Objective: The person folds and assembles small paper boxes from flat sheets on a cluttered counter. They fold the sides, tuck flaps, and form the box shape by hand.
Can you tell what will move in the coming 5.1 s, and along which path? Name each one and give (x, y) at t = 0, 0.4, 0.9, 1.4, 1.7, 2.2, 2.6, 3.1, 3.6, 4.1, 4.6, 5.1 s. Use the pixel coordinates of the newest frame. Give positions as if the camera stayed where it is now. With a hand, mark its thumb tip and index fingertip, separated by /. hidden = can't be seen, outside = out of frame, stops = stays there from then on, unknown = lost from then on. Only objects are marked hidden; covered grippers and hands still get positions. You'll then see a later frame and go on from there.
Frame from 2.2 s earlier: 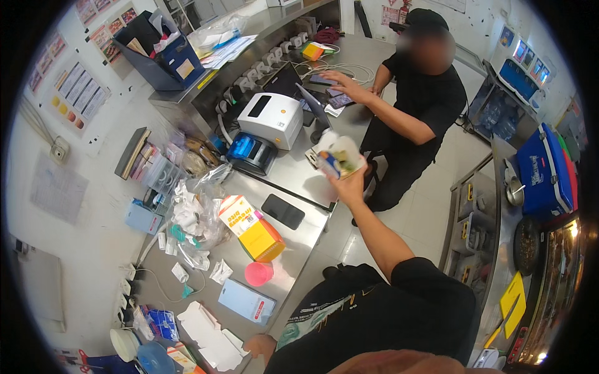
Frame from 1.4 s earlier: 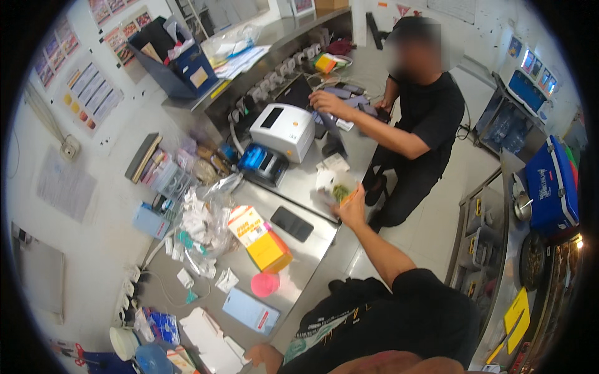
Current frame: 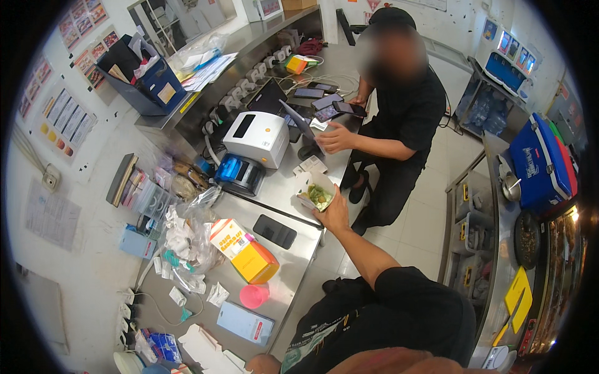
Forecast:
open paper carton of green food: (315, 194) (338, 196) (343, 197) (324, 194) (316, 197) (315, 200) (330, 186) (324, 190) (311, 194) (298, 193) (287, 200) (287, 200)
left hand: (255, 354)/(255, 359) (254, 353)/(253, 357) (256, 354)/(253, 358) (257, 364)/(254, 368) (257, 364)/(254, 367) (254, 367)/(256, 370) (250, 359)/(251, 363) (260, 360)/(255, 366) (257, 363)/(260, 369) (252, 369)/(262, 373) (252, 368)/(262, 373) (257, 368)/(261, 369)
right hand: (315, 212)/(336, 185) (335, 210)/(355, 190) (336, 210)/(359, 190) (321, 211)/(342, 188) (317, 212)/(339, 186) (314, 212)/(338, 189) (316, 204)/(341, 184) (314, 207)/(338, 187) (304, 214)/(327, 189) (298, 212)/(322, 187) (315, 196)/(321, 181) (300, 200)/(301, 199)

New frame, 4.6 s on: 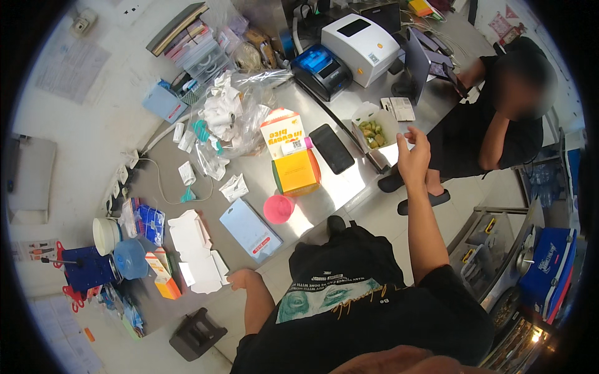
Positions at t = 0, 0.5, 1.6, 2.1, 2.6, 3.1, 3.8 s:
left hand: (228, 274)/(233, 282) (232, 275)/(234, 277) (229, 278)/(236, 282) (234, 282)/(241, 301) (220, 281)/(208, 255) (226, 286)/(218, 254) (217, 257)/(211, 257)
right hand: (395, 138)/(407, 128) (371, 131)/(371, 130) (367, 132)/(365, 131) outside (309, 285)/(329, 272) (298, 302)/(304, 303) (293, 294)/(296, 294)

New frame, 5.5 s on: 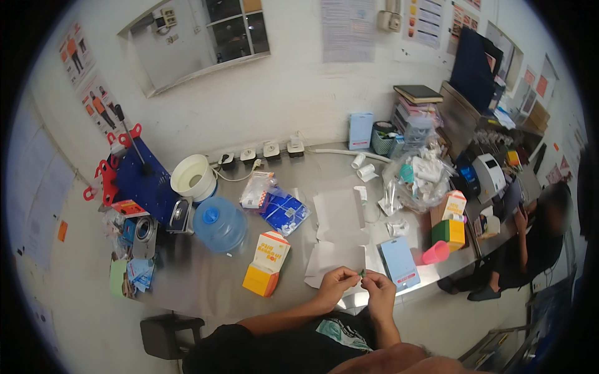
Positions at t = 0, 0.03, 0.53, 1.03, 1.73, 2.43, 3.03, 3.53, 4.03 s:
foldable paper box sheet, white with orange, green and yellow print: (339, 241) (338, 243) (353, 244) (344, 235) (379, 262) (418, 303) (486, 344) (491, 339) (512, 291)
left hand: (356, 278)/(357, 277) (357, 279)/(358, 277) (356, 277)/(357, 274) (344, 275)/(348, 271) (363, 310)/(371, 292) (416, 318)/(417, 307) (468, 361)/(470, 357) (478, 357)/(482, 350) (508, 306)/(509, 300)
right hand: (364, 279)/(363, 279) (366, 279)/(364, 279) (365, 277)/(364, 276) (356, 281)/(358, 277) (373, 296)/(387, 279) (409, 337)/(422, 321) outside/(474, 364) (488, 354)/(488, 353) (516, 306)/(515, 305)

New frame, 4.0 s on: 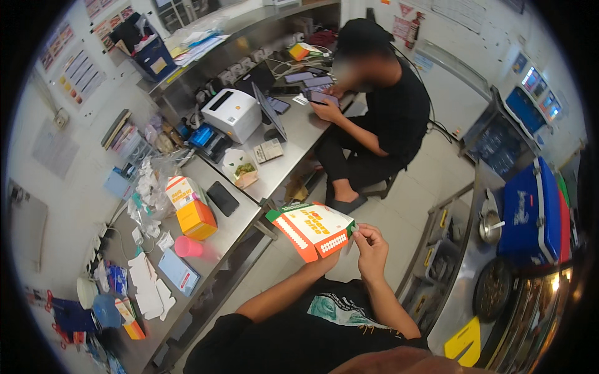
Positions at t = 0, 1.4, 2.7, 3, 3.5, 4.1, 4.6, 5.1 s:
foldable paper box sheet, white with orange, green and yellow print: (313, 230) (353, 211) (356, 207) (364, 207) (371, 203) (364, 191) (369, 191) (374, 199)
left hand: (344, 238)/(343, 227) (376, 208)/(364, 204) (375, 219)/(369, 216) (380, 216)/(374, 210) (365, 202)/(361, 199) (375, 197)/(371, 194) (376, 199)/(370, 195) (381, 201)/(374, 194)
right hand: (356, 234)/(355, 232) (385, 199)/(384, 195) (387, 210)/(382, 193) (384, 197)/(378, 188) (383, 196)/(377, 189) (387, 189)/(383, 183) (393, 193)/(389, 188) (397, 195)/(394, 190)

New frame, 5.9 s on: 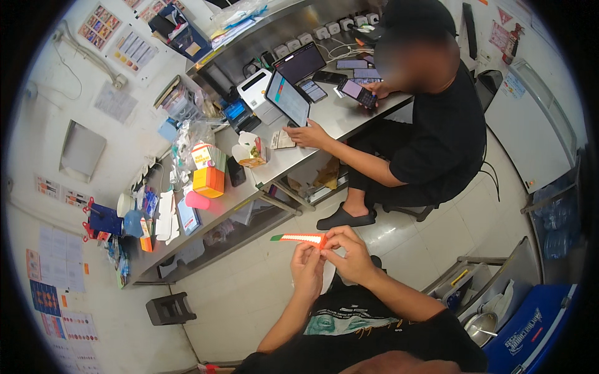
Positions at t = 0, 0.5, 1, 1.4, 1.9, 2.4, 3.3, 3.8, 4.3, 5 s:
foldable paper box sheet, white with orange, green and yellow print: (307, 241) (265, 245) (221, 233) (231, 193) (241, 173) (241, 169) (345, 172) (369, 172) (398, 173) (265, 232)
left hand: (316, 249)/(313, 241) (271, 253)/(269, 250) (234, 266)/(232, 263) (227, 235)/(226, 232) (228, 210)/(228, 205) (232, 200)/(233, 196) (400, 184)/(394, 137) (432, 171)/(419, 135) (443, 169)/(430, 139) (273, 236)/(267, 241)
right hand: (325, 251)/(327, 245) (278, 257)/(283, 251) (249, 241)/(255, 242) (260, 206)/(258, 213) (261, 181)/(262, 188) (327, 200)/(328, 203) (471, 112)/(491, 109) (461, 123)/(481, 110) (473, 121)/(491, 115) (302, 226)/(300, 241)

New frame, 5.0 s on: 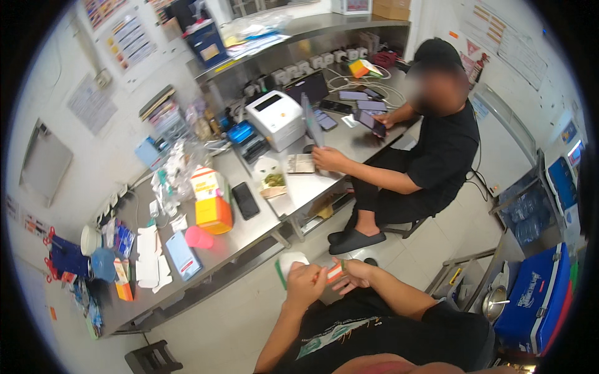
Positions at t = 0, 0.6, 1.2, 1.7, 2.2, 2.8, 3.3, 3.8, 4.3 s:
foldable paper box sheet, white with orange, green and yellow print: (299, 269) (183, 254) (134, 255) (137, 249) (135, 279) (128, 305) (117, 291) (107, 280) (100, 279)
left hand: (326, 270)/(320, 277) (206, 283)/(199, 283) (155, 263)/(149, 258) (140, 267)/(139, 265) (144, 307)/(143, 303) (140, 325)/(139, 324) (132, 304)/(132, 304) (117, 291)/(119, 290) (113, 289)/(114, 287)
right hand: (334, 257)/(328, 273) (203, 253)/(205, 256) (149, 251)/(150, 250) (177, 211)/(209, 202) (149, 288)/(158, 278) (138, 325)/(141, 322) (126, 308)/(130, 306) (115, 292)/(117, 289) (108, 292)/(110, 290)

